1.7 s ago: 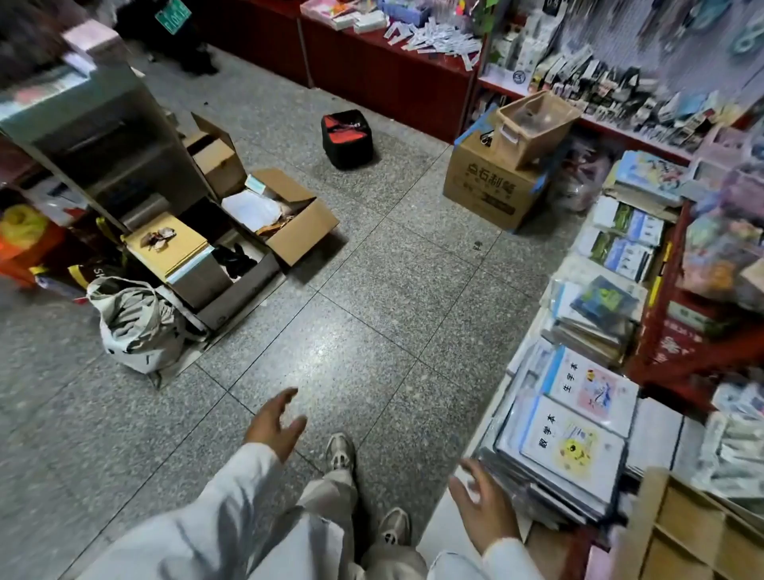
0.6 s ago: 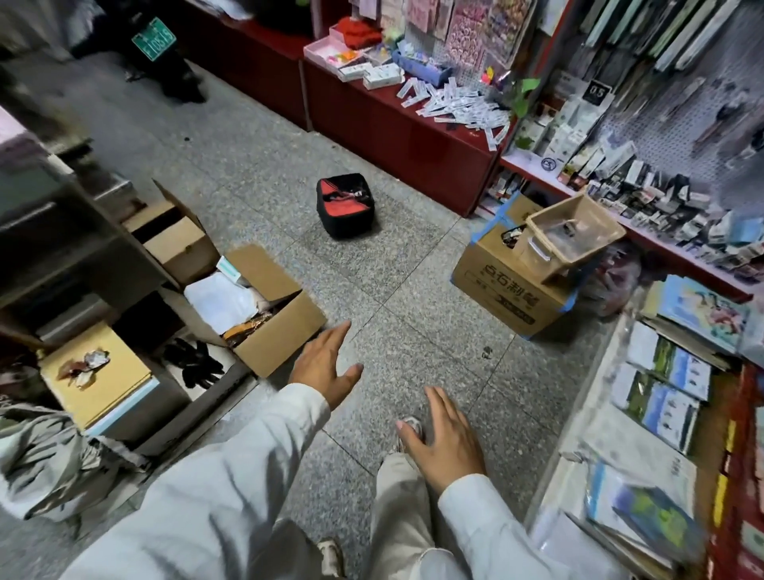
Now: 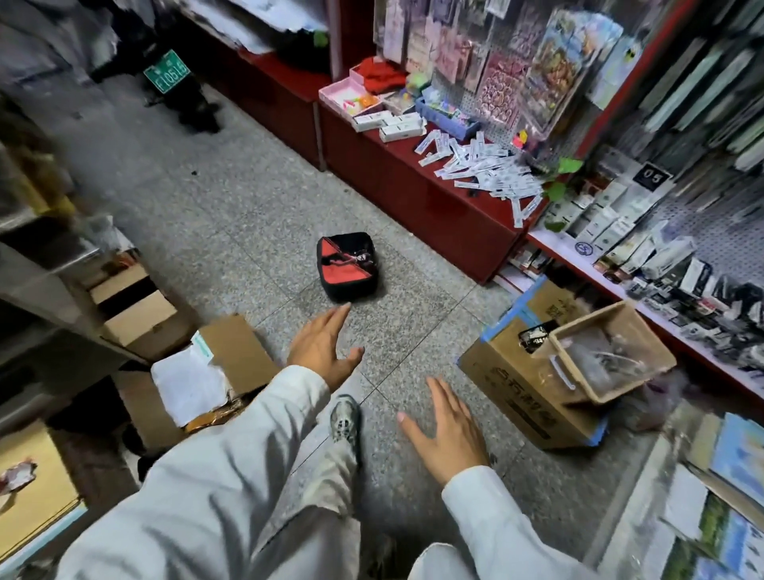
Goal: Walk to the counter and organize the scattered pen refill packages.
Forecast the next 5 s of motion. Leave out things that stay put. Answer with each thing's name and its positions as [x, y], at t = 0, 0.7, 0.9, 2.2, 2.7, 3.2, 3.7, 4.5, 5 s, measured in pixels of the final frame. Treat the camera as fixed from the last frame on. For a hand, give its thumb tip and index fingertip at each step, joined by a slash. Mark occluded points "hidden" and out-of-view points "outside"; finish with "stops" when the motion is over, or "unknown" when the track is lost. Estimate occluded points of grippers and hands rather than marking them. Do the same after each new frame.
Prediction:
left hand: [362, 337]/[348, 294] [364, 134]/[359, 111] [374, 108]/[371, 90] [418, 87]/[428, 82] [436, 146]/[442, 139] [434, 149]/[440, 147] [428, 146]/[432, 144] [443, 146]/[440, 139] [434, 143]/[439, 136]
right hand: [400, 401]/[428, 361] [381, 163]/[401, 155] [391, 130]/[406, 125] [423, 94]/[438, 104] [432, 158]/[445, 160] [432, 159]/[443, 159] [432, 159]/[442, 157] [455, 151]/[459, 150] [449, 151]/[457, 152]

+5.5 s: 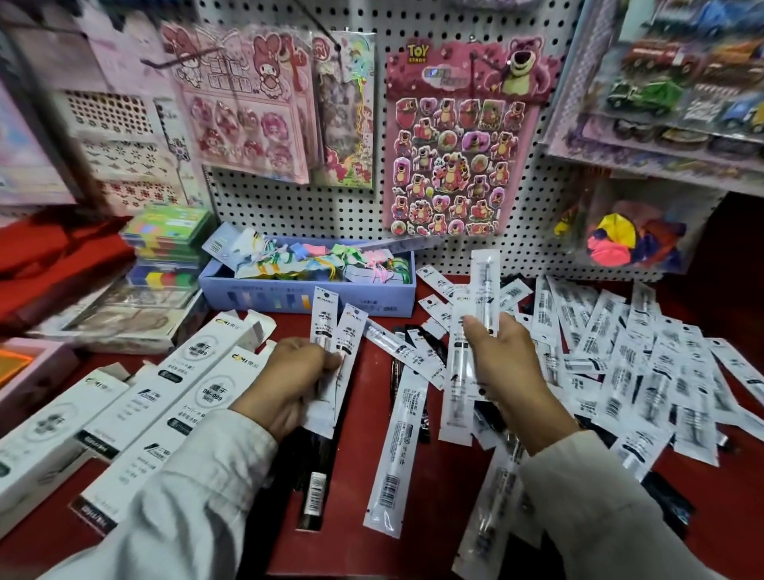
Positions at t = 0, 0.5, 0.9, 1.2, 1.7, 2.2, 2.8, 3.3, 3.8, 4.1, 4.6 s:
bunch of white pen refill packages: [331, 361] [330, 342] [346, 339] [376, 348] [370, 350] [301, 344] [359, 319] [311, 315] [286, 338] [350, 340] [484, 388]
left hand: [338, 365]/[346, 357] [338, 344]/[350, 330] [353, 338]/[362, 316] [374, 349]/[390, 326] [381, 348]/[386, 333] [318, 340]/[327, 322] [372, 348]/[361, 352] [356, 320]/[354, 325] [310, 324]/[314, 309] [385, 319]/[387, 326] [507, 444]/[492, 431]
right hand: [465, 315]/[480, 310] [441, 346]/[436, 323] [421, 332]/[416, 305] [404, 339]/[386, 319] [399, 325]/[379, 319] [410, 363]/[416, 352] [430, 309]/[393, 326] [349, 430]/[368, 399] [410, 369]/[403, 366] [377, 363]/[380, 368] [619, 466]/[641, 487]

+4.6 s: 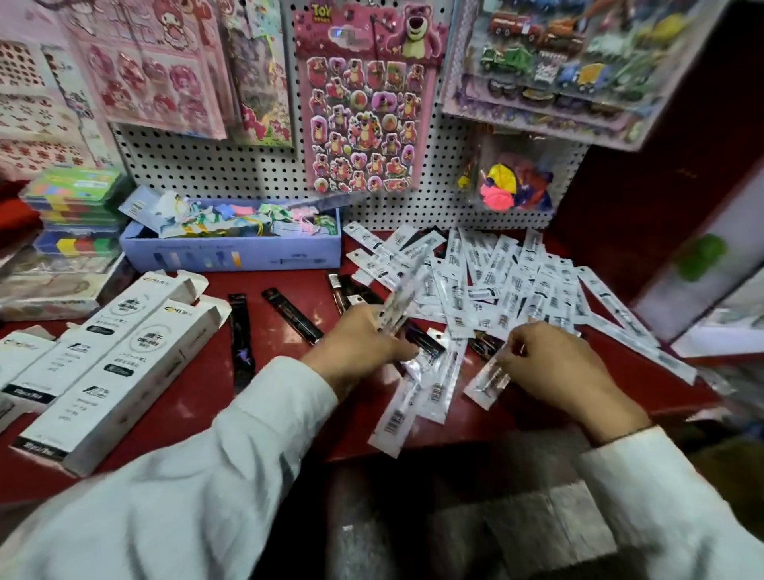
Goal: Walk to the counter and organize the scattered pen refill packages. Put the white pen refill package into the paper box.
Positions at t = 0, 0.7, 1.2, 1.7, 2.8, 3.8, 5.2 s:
white paper refill box: [125, 383] [125, 383] [125, 383] [125, 383] [125, 383] [125, 383] [199, 328]
bunch of white pen refill packages: [398, 309] [405, 317] [426, 332] [393, 312] [331, 270] [369, 252] [376, 239]
left hand: [416, 348]/[405, 340] [410, 368]/[400, 331] [409, 382]/[414, 344] [398, 347]/[404, 308] [343, 309]/[353, 285] [354, 320]/[358, 322] [264, 314]/[262, 250]
right hand: [500, 355]/[514, 366] [451, 368]/[454, 342] [445, 369]/[438, 362] [422, 336]/[405, 339] [288, 284]/[307, 244] [383, 227]/[367, 204] [369, 238]/[375, 227]

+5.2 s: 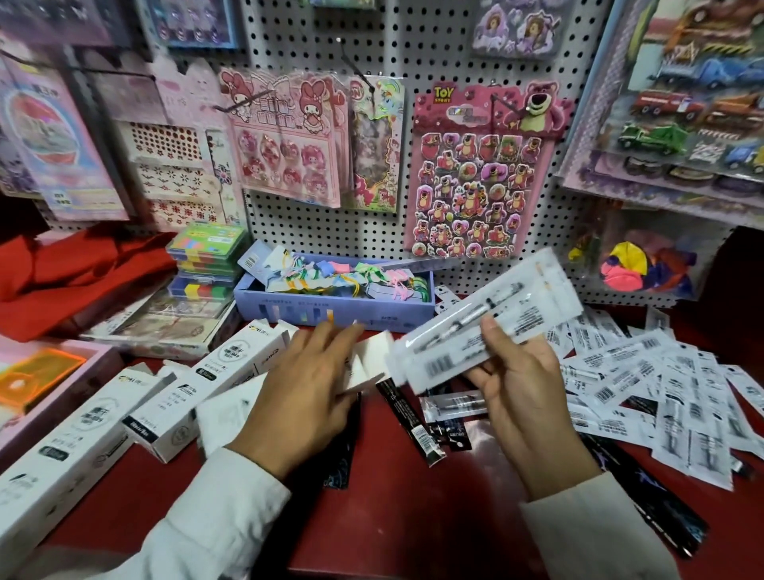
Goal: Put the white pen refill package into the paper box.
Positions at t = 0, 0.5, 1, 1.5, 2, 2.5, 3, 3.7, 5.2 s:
white paper refill box: [292, 392] [348, 370] [359, 368] [275, 399] stops
bunch of white pen refill packages: [483, 323] [509, 307] [432, 345] hidden hidden hidden hidden hidden hidden
bunch of white pen refill packages: [645, 383] [645, 383] [645, 383] [645, 383] [640, 390] [600, 381] [576, 365] [540, 371] [498, 352]
left hand: [356, 388]/[362, 322] [404, 384]/[403, 300] [404, 384]/[403, 301] [365, 371]/[354, 319] [467, 403]/[481, 377] [567, 424]/[553, 403] [525, 369]/[536, 379] [542, 368]/[529, 372] [526, 410]/[524, 375]
right hand: [478, 323]/[481, 308] [492, 313]/[509, 291] [435, 338]/[428, 340] [525, 341]/[508, 334] [669, 410]/[706, 401] [667, 416]/[670, 373] [658, 400]/[654, 380] [571, 408]/[566, 380] [566, 392]/[548, 386]

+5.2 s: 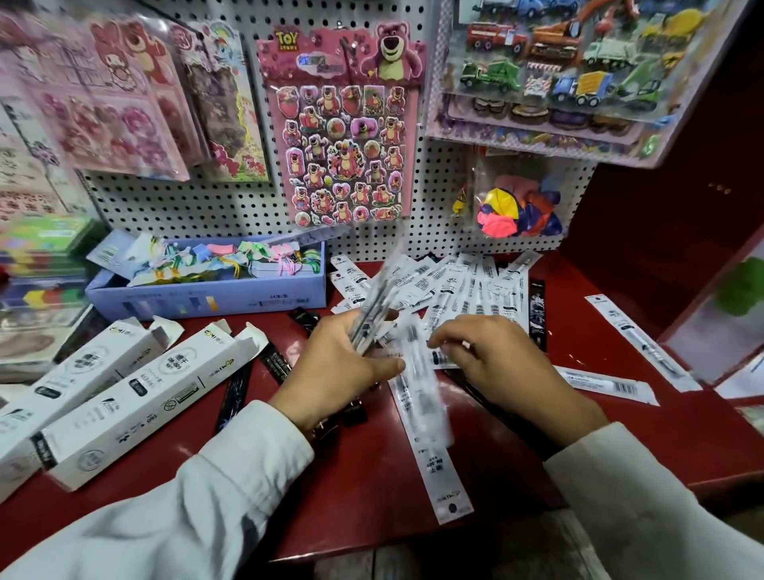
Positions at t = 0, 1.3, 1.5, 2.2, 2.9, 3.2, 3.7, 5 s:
white paper refill box: [149, 404] [149, 404] [149, 404] [149, 404] [149, 404] [149, 404] [186, 381] [362, 277]
bunch of white pen refill packages: [380, 313] [342, 319] [325, 307] [420, 326] [413, 350] [401, 334] [407, 293] [468, 243]
left hand: [404, 366]/[399, 332] [380, 321]/[377, 315] [382, 337]/[364, 327] [410, 376]/[402, 375] [424, 413]/[423, 402] [431, 442]/[442, 440] [246, 344]/[233, 334] [339, 308]/[332, 284]
right hand: [443, 342]/[427, 338] [391, 381]/[373, 354] [449, 370]/[430, 343] [430, 355]/[416, 333] [409, 384]/[386, 338] [396, 346]/[380, 329] [413, 284]/[403, 278] [479, 236]/[469, 232]

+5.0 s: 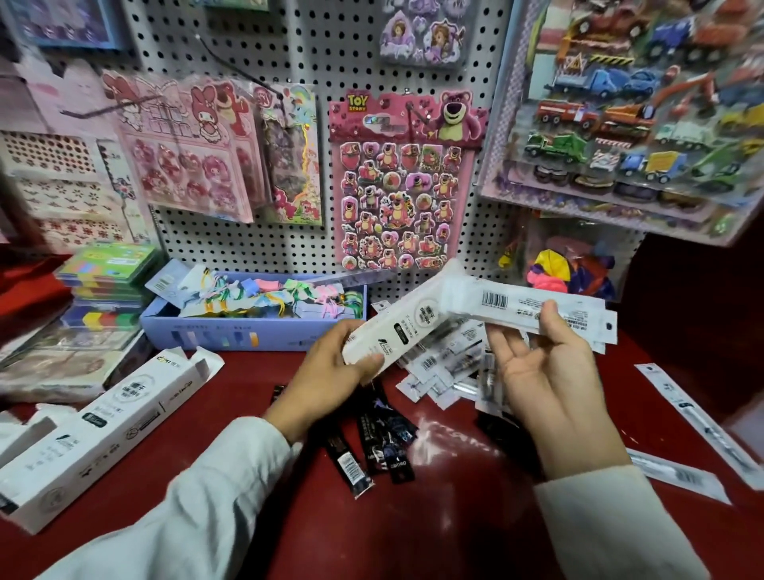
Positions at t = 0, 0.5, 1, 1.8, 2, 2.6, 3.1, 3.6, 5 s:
white paper refill box: [403, 325] [405, 377] [368, 343] [375, 331] [382, 326] [383, 319] [398, 321] [392, 322] [378, 314]
bunch of white pen refill packages: [529, 311] [491, 308] [509, 283] [508, 256] [522, 254] [513, 231] [487, 221] [437, 255] hidden
left hand: [382, 358]/[376, 332] [403, 376]/[387, 280] [340, 360]/[386, 306] [347, 347]/[380, 312] [404, 346]/[387, 310] [409, 339]/[384, 312] [412, 346]/[397, 325] [404, 344]/[390, 320] [389, 348]/[369, 283]
right hand: [536, 301]/[523, 295] [510, 299]/[487, 280] [532, 277]/[519, 251] [496, 253]/[514, 235] [508, 251]/[527, 233] [483, 240]/[500, 223] [450, 240]/[462, 254] [405, 286]/[418, 286] [428, 299]/[415, 276]

